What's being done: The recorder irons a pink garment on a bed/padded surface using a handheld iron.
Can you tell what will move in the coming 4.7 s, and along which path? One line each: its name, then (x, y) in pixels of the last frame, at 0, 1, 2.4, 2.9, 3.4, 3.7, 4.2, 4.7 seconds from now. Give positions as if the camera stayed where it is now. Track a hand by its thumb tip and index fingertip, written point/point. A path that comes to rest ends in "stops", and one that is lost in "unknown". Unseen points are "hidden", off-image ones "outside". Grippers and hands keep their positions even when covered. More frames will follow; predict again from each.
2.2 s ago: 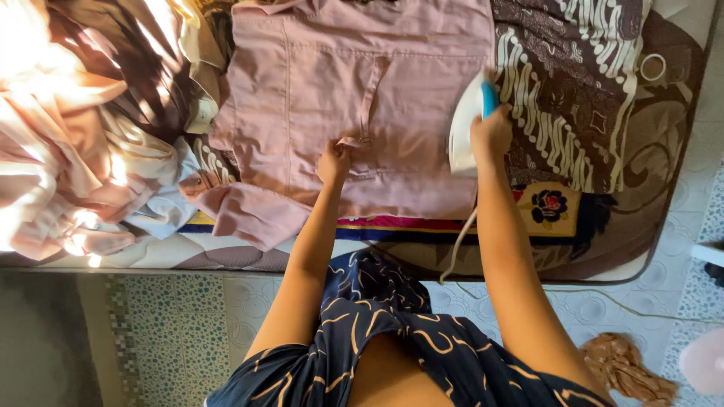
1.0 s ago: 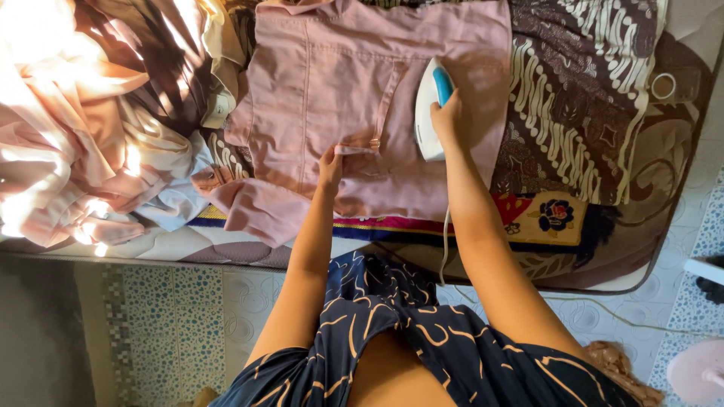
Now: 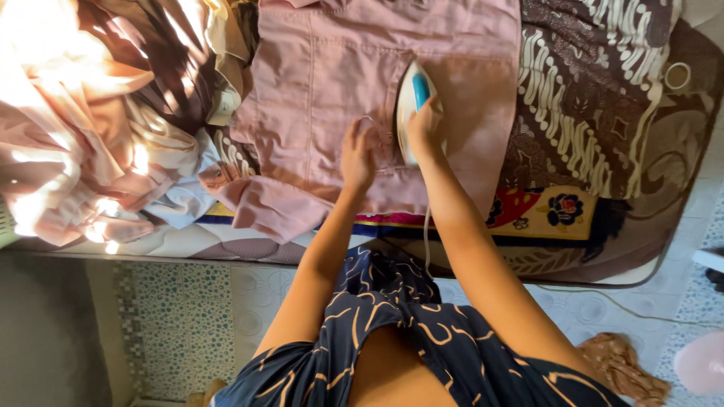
white and blue iron: (416, 111) (482, 108) (425, 105) (342, 102) (327, 77) (329, 78) (359, 99) (332, 99)
left hand: (367, 147)/(368, 124) (382, 152)/(379, 125) (343, 168)/(342, 161) (324, 172)/(281, 154) (325, 175)/(282, 157) (323, 173)/(279, 156) (324, 175)/(281, 155) (290, 166)/(257, 156)
right hand: (414, 109)/(433, 96) (491, 103)/(504, 101) (435, 107)/(448, 95) (348, 99)/(344, 84) (335, 67)/(334, 59) (335, 68)/(333, 58) (366, 94)/(364, 80) (333, 93)/(344, 75)

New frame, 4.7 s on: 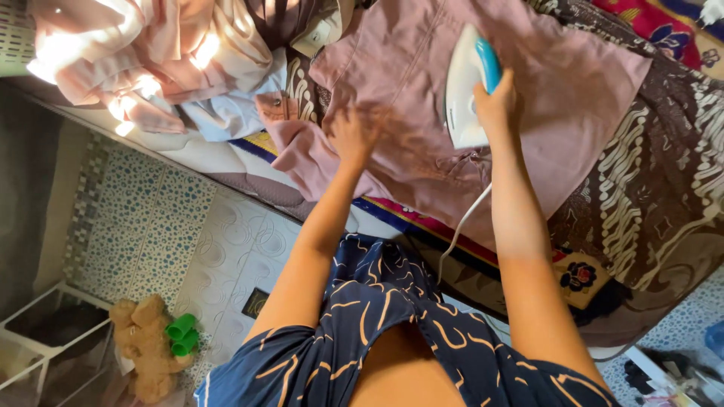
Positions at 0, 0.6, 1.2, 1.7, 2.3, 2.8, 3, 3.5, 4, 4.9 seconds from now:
white and blue iron: (472, 88) (468, 123) (428, 134) (411, 115) (410, 197) (437, 204) (412, 182) (454, 211) (445, 182) (510, 143)
pink button-up shirt: (464, 119) (475, 118) (457, 135) (457, 135) (457, 135) (457, 135) (454, 141) (453, 148) (457, 138) (457, 138)
left hand: (379, 124)/(355, 95) (335, 73)/(327, 74) (374, 126)/(365, 98) (354, 121)/(357, 94) (353, 114)/(356, 98) (356, 159)/(348, 138) (351, 168)/(339, 137) (350, 165)/(342, 140) (348, 149)/(349, 132) (430, 185)/(432, 171)
right hand: (479, 84)/(500, 73) (473, 120)/(490, 120) (429, 136)/(446, 134) (408, 109)/(434, 103) (409, 203)/(420, 190) (433, 213)/(438, 203) (415, 186)/(418, 180) (451, 218)/(456, 212) (445, 191)/(452, 181) (517, 142)/(537, 139)

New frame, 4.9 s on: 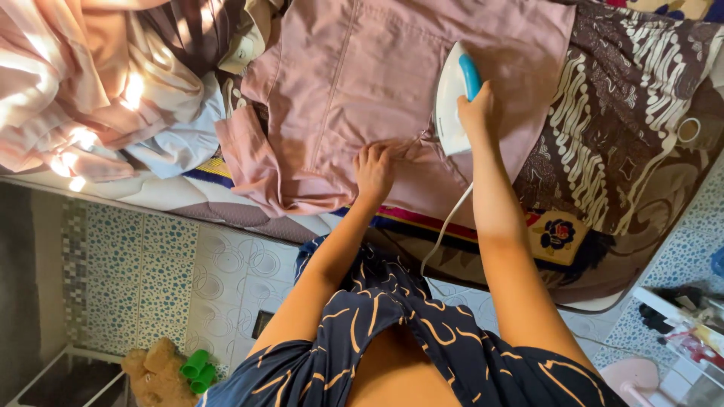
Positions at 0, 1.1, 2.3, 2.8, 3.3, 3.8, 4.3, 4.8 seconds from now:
white and blue iron: (458, 97) (534, 40) (539, 88) (561, 48) (573, 43) (484, 5) outside (466, 8)
left hand: (391, 160)/(389, 146) outside outside (435, 15)/(439, 7) (397, 6)/outside outside outside outside
right hand: (463, 94)/(482, 86) (538, 55)/(549, 26) (546, 94)/(550, 86) (570, 51)/(571, 35) (596, 48)/(597, 35) (495, 7)/outside outside (481, 1)/outside

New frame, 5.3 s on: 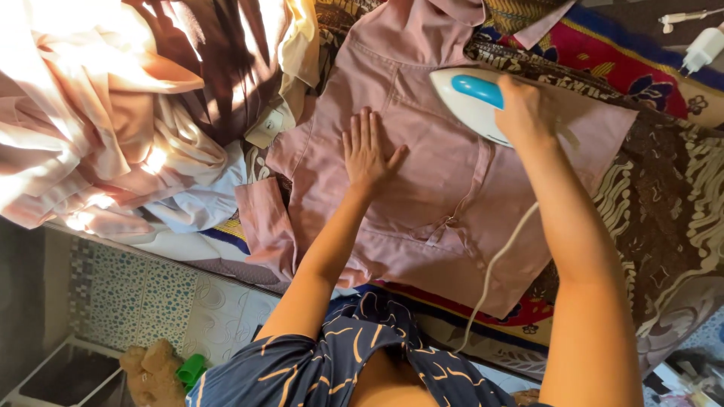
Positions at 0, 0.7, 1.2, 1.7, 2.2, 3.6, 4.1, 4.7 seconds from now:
white and blue iron: (483, 102) (520, 112) (535, 169) (436, 175) (387, 256) (594, 214) (606, 230) (677, 274)
left hand: (406, 146)/(373, 110) (395, 152)/(370, 118) (361, 172)/(347, 145) (353, 183)/(344, 159) (321, 195)/(314, 169) (486, 245)/(492, 235) (477, 240)/(486, 234) (483, 244)/(493, 230)
right hand: (504, 100)/(505, 91) (550, 112)/(548, 98) (548, 157)/(565, 153) (446, 150)/(465, 152) (388, 244)/(397, 233) (560, 189)/(582, 189) (569, 207)/(593, 209) (621, 265)/(636, 267)

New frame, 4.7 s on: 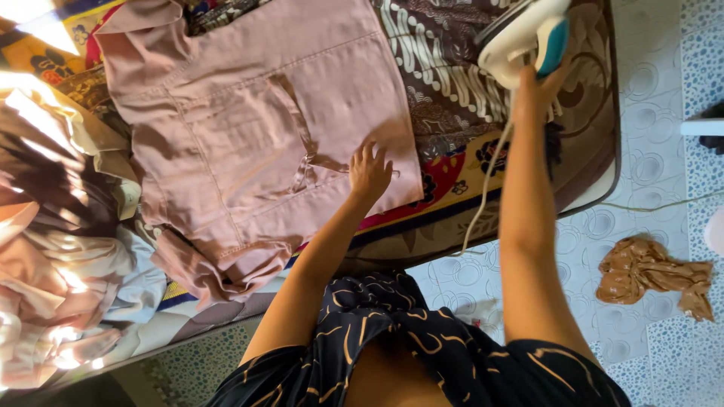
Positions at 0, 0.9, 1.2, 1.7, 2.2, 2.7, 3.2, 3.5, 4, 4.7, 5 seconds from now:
white and blue iron: (525, 41) (510, 29) outside outside outside outside outside outside outside (484, 93) (504, 81)
pink button-up shirt: (269, 136) (269, 136) (269, 136) (277, 122) (293, 126) (293, 119) (259, 67) (287, 91) (280, 96) (285, 112) (285, 118)
left hand: (391, 163)/(386, 146) (381, 163)/(377, 145) (379, 161)/(376, 144) (179, 89)/(151, 87) (168, 115)/(156, 111) (65, 124)/(87, 114) unknown
right hand: (525, 66)/(545, 52) (508, 50)/(546, 45) (500, 57)/(553, 60) (370, 1)/outside outside outside outside/(525, 2) (444, 112)/(442, 112) outside (484, 109)/(506, 108) (506, 99)/(536, 95)

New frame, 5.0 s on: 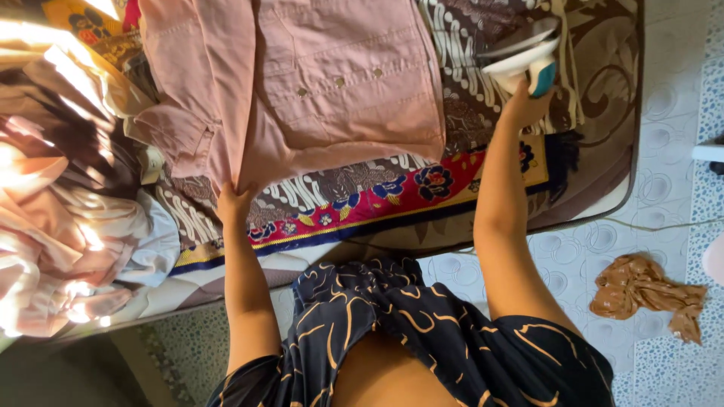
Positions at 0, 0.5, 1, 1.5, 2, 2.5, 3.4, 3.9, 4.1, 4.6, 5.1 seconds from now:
white and blue iron: (523, 63) (530, 47) (522, 43) (520, 22) (505, 13) stops
pink button-up shirt: (296, 85) (300, 87) (306, 93) (317, 92) (325, 112) (323, 129) (303, 133) (274, 120) (277, 117) (267, 123) (294, 129)
left hand: (257, 185)/(234, 181) (258, 169)/(228, 163) (262, 158)/(260, 154) (279, 192)/(276, 182) (292, 168)/(279, 162) (316, 253)/(311, 238) (230, 208)/(232, 219) (214, 210)/(209, 216) (179, 183)/(183, 192) (170, 192)/(160, 196) (309, 168)/(275, 157)
right hand: (523, 81)/(552, 81) (531, 66)/(560, 63) (514, 67)/(544, 59) (508, 52)/(546, 37) (441, 132)/(468, 135) (443, 134)/(450, 138) (296, 156)/(313, 159) (268, 152)/(274, 148) (267, 153)/(274, 149) (267, 163)/(275, 149) (398, 125)/(425, 107)

